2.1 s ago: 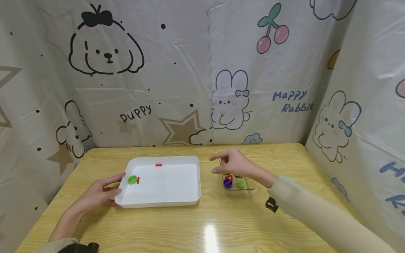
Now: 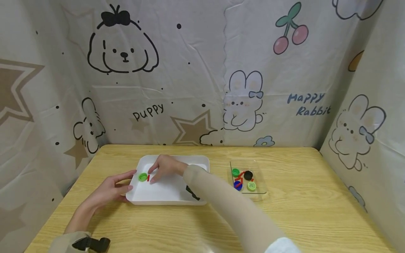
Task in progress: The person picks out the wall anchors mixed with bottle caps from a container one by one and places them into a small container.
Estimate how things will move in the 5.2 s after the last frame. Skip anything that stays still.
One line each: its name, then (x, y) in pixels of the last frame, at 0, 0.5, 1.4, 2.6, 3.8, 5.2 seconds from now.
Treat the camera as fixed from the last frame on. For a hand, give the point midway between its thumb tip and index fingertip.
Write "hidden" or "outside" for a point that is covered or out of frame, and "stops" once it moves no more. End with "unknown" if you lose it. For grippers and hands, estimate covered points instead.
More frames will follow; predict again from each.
red plastic wall anchor: (149, 178) (149, 178) (149, 182) (157, 170) (246, 171) hidden
right hand: (151, 176) (149, 177) (152, 178) (162, 168) (247, 169) (196, 162)

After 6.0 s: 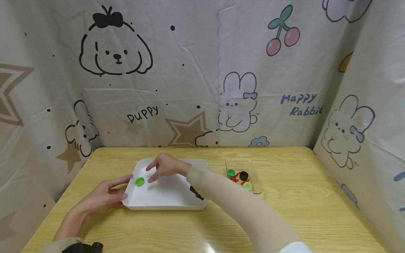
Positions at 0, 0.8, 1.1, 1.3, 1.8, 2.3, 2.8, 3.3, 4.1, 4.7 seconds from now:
light green bottle cap: (139, 181) (139, 181) (139, 182) (139, 182) (154, 169) (201, 160) (237, 169) (241, 182) (241, 182) hidden
right hand: (149, 175) (143, 179) (141, 181) (141, 180) (155, 170) (200, 161) (235, 169) (237, 171) (203, 167) (174, 165)

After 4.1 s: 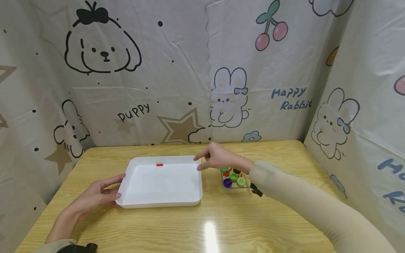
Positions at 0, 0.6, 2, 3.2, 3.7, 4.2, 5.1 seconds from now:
red plastic wall anchor: (159, 164) (159, 164) (160, 164) (160, 172) (161, 175) (161, 173) (235, 165)
right hand: (196, 164) (167, 163) (160, 166) (164, 171) (165, 173) (165, 171) (237, 163)

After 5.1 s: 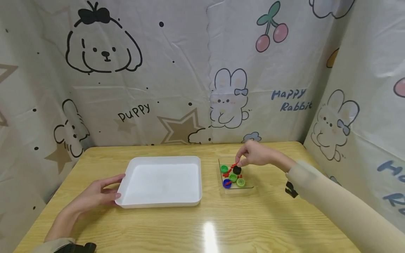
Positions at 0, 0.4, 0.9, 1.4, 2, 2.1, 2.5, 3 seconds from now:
right hand: (237, 164) (241, 168) (240, 168) (228, 165) (181, 183) (175, 190) (158, 199) unknown

